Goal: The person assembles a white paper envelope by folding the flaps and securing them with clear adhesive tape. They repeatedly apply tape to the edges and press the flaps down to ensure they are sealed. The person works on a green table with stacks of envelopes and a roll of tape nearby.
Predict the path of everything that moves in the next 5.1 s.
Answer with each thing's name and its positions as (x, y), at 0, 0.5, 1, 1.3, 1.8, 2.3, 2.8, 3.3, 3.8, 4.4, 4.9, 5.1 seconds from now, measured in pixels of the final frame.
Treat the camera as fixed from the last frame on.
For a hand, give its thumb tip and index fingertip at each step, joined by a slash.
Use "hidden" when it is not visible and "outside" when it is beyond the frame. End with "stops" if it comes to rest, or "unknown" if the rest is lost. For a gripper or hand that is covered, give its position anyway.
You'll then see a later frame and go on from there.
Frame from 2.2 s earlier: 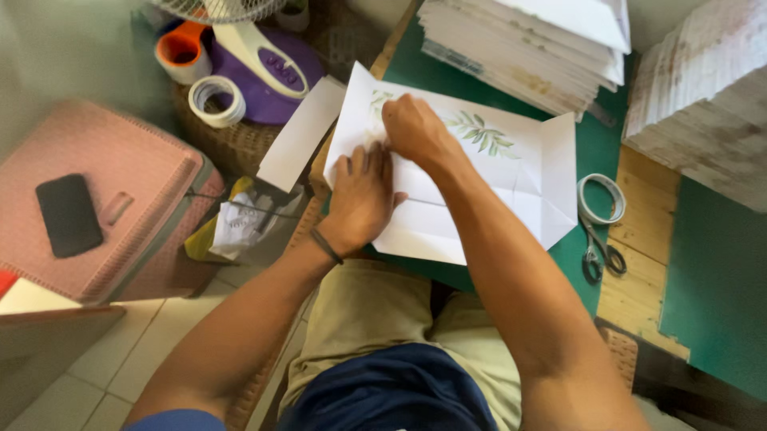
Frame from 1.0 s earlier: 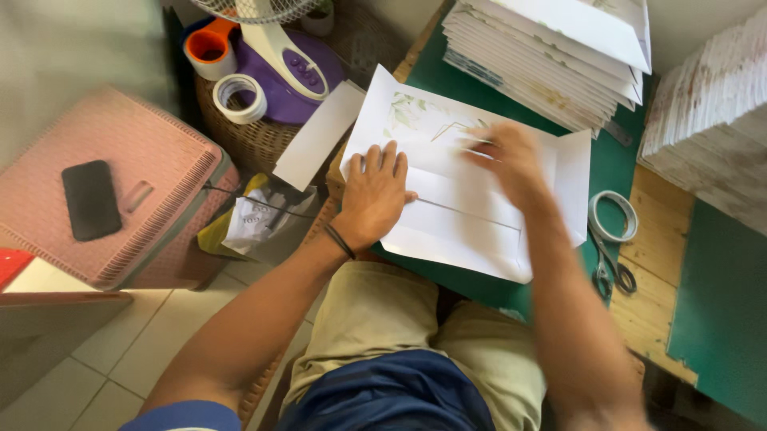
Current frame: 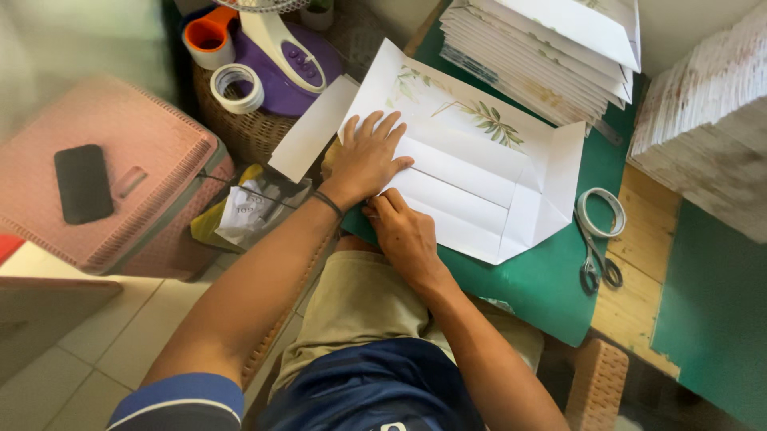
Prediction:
white leaf-print paper envelope: (461, 159) (464, 162) (467, 155) (465, 156) (469, 157) (474, 162) (470, 163) (472, 155) (487, 127) (474, 154) stops
white rectangular card insert: (314, 128) (314, 128) (314, 128) (314, 128) (314, 128) (324, 128) (322, 125) (320, 114) (488, 164) (462, 178) stops
white tape backing strip: (426, 226) (391, 220) (648, 272) hidden hidden hidden hidden hidden hidden hidden hidden hidden
left hand: (411, 162)/(402, 125) (410, 162)/(402, 125) (408, 164)/(402, 127) (409, 163)/(400, 125) (405, 160)/(395, 121) (304, 169)/(269, 142) (305, 180)/(285, 143) (294, 156)/(285, 136) (399, 124)/(383, 114) (390, 166)/(387, 139) stops
right hand: (369, 213)/(370, 204) (389, 224)/(378, 206) (563, 270)/(558, 250) (622, 312)/(626, 294) (626, 279)/(633, 265) (531, 228)/(534, 220) (524, 230)/(530, 220) (521, 228)/(527, 216) (531, 224)/(534, 210) (526, 223)/(533, 207) (524, 226)/(539, 209) (525, 227)/(539, 210)

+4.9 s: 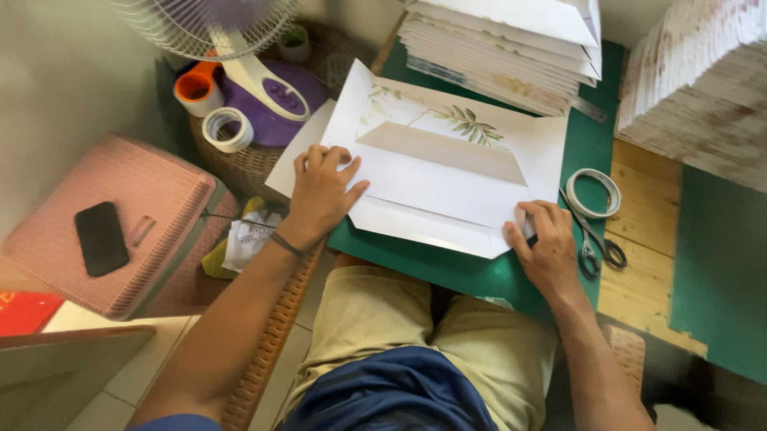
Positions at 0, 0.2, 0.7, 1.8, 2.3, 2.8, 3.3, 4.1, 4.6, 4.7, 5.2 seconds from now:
left hand: (365, 187)/(359, 162) (363, 185)/(358, 163) (432, 225)/(424, 200) (382, 184)/(355, 154) (344, 163)/(349, 112) (367, 183)/(352, 138) (371, 186)/(354, 151) (339, 166)/(338, 165) (354, 227)/(356, 192) (364, 196)/(358, 171) (407, 183)/(380, 125)
right hand: (510, 227)/(521, 207) (510, 228)/(522, 208) (506, 223)/(516, 214) (397, 208)/(401, 193) (381, 196)/(403, 205) (391, 190)/(408, 204) (395, 190)/(412, 205) (375, 192)/(403, 211) (482, 257)/(505, 215) (487, 250)/(505, 222) (487, 165)/(497, 163)

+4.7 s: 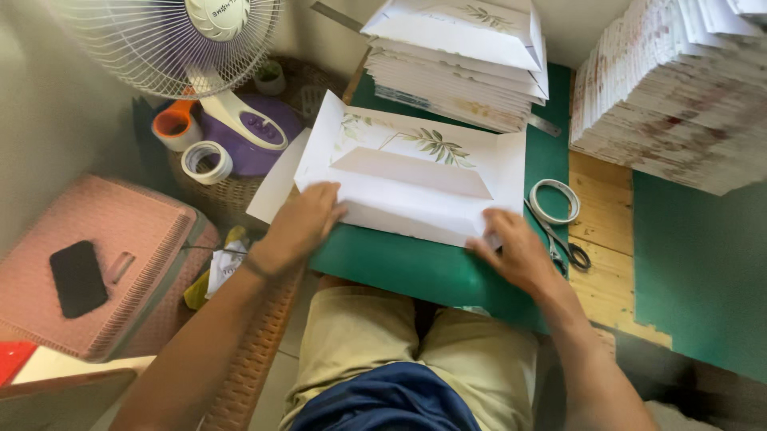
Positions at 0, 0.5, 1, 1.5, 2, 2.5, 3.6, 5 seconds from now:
white leaf-print paper envelope: (413, 174) (409, 182) (410, 164) (477, 202) (664, 290) (766, 269) hidden hidden
white leaf-print paper envelope: (455, 26) (455, 26) (455, 26) (455, 26) (455, 26) (452, 36) (392, 205) (410, 247)
thin white tape roll: (555, 201) (555, 201) (555, 201) (555, 201) (555, 201) (555, 201) (548, 191) (504, 270)
left hand: (344, 213)/(337, 190) (385, 197)/(354, 145) (378, 199)/(359, 152) (395, 226)/(379, 187) (373, 203)/(366, 203) (377, 206)/(360, 212) (346, 210)/(338, 180) (346, 218)/(345, 216)
right hand: (465, 256)/(480, 228) (458, 176)/(468, 173) (440, 205)/(474, 164) (458, 257)/(477, 244) (623, 259)/(652, 234) (423, 95)/(455, 57) (528, 204)/(531, 192) (505, 250)/(493, 248)

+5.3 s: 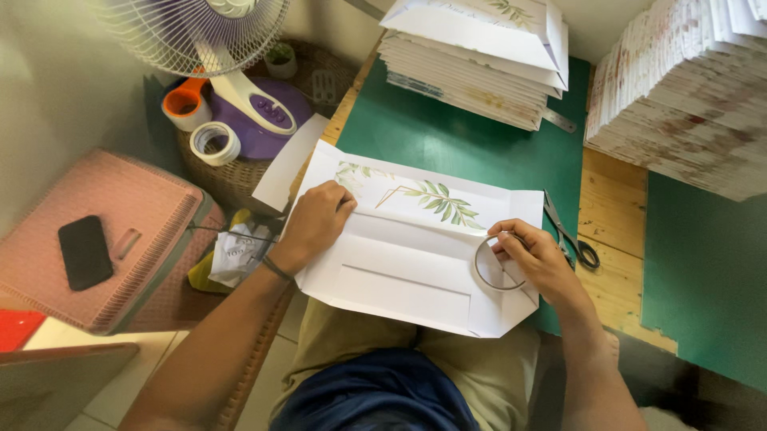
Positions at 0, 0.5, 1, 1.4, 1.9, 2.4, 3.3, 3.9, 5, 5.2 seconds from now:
white leaf-print paper envelope: (417, 243) (409, 252) (411, 250) (389, 236) (381, 231) (391, 241) (419, 182) (420, 174) stops
thin white tape roll: (502, 262) (521, 274) (512, 277) (455, 207) (450, 178) (432, 260) (478, 233) (473, 277) (485, 297) (485, 269)
black-handled scissors: (568, 239) (568, 239) (568, 239) (560, 237) (495, 297) (523, 238) (543, 249) stops
left hand: (355, 203)/(349, 205) (347, 220)/(316, 203) (480, 276)/(481, 240) (441, 197)/(443, 208) (431, 177)/(432, 206) (438, 244)/(437, 238) (418, 262)/(414, 219) (337, 215)/(334, 215) (463, 278)/(464, 262) (471, 251)/(461, 256)
right hand: (502, 235)/(490, 235) (511, 249)/(499, 246) (506, 257)/(500, 233) (559, 260)/(570, 241) (505, 323)/(503, 268) (527, 255)/(531, 238) (479, 238)/(475, 230) (471, 250)/(464, 250) (491, 270)/(482, 258) (534, 253)/(541, 240)

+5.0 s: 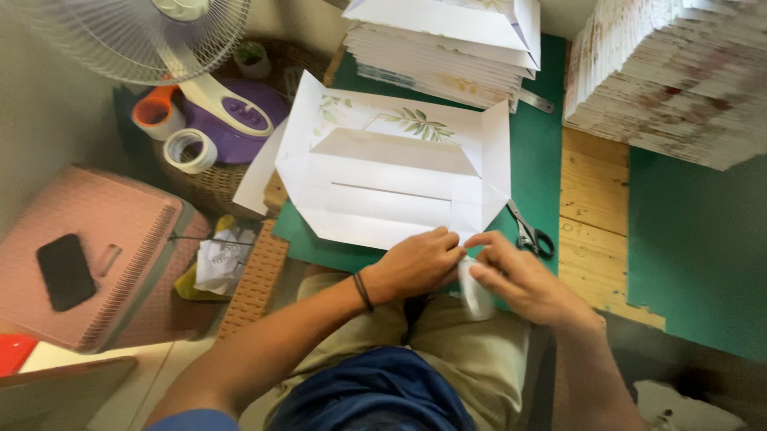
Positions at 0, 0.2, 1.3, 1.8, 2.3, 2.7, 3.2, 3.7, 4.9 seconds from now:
white leaf-print paper envelope: (395, 166) (394, 166) (393, 164) (396, 167) (397, 174) (409, 188) (417, 182) (414, 182) (399, 161)
thin white tape roll: (475, 289) (475, 261) (449, 222) (453, 269) (547, 194) (511, 184) stops
black-handled scissors: (527, 235) (529, 234) (537, 222) stops
left hand: (454, 270)/(454, 255) (460, 243)/(451, 248) (453, 209)/(446, 234) (452, 251)/(449, 248) (363, 197)/(337, 151) (375, 218)/(345, 174) (374, 215)/(351, 174) (369, 214)/(348, 178) (351, 185)/(339, 150)
right hand: (480, 261)/(472, 250) (523, 242)/(531, 227) (560, 232)/(538, 211) (500, 247)/(482, 248) (498, 180)/(506, 149) (358, 163)/(360, 162) (361, 155)/(362, 144) (357, 157)/(363, 155) (558, 151)/(554, 154)

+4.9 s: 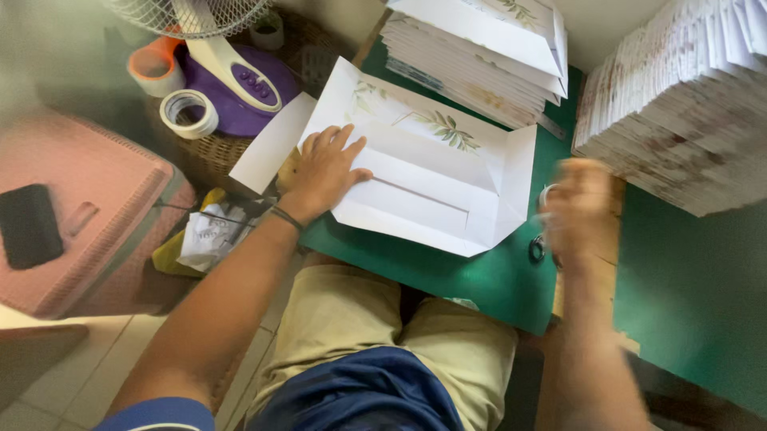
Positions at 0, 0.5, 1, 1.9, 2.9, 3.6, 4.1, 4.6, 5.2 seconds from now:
white tape backing strip: hidden (357, 233) (365, 241) (355, 239) (373, 244) (393, 227) (379, 225) (364, 239) (364, 242)
right hand: (575, 178)/(571, 180) (346, 225)/(347, 221) (353, 232)/(352, 228) (340, 221)/(349, 220) (351, 223)/(349, 216) (372, 210)/(367, 207) (372, 219)/(363, 214) (352, 226)/(348, 223) (360, 231)/(352, 223)

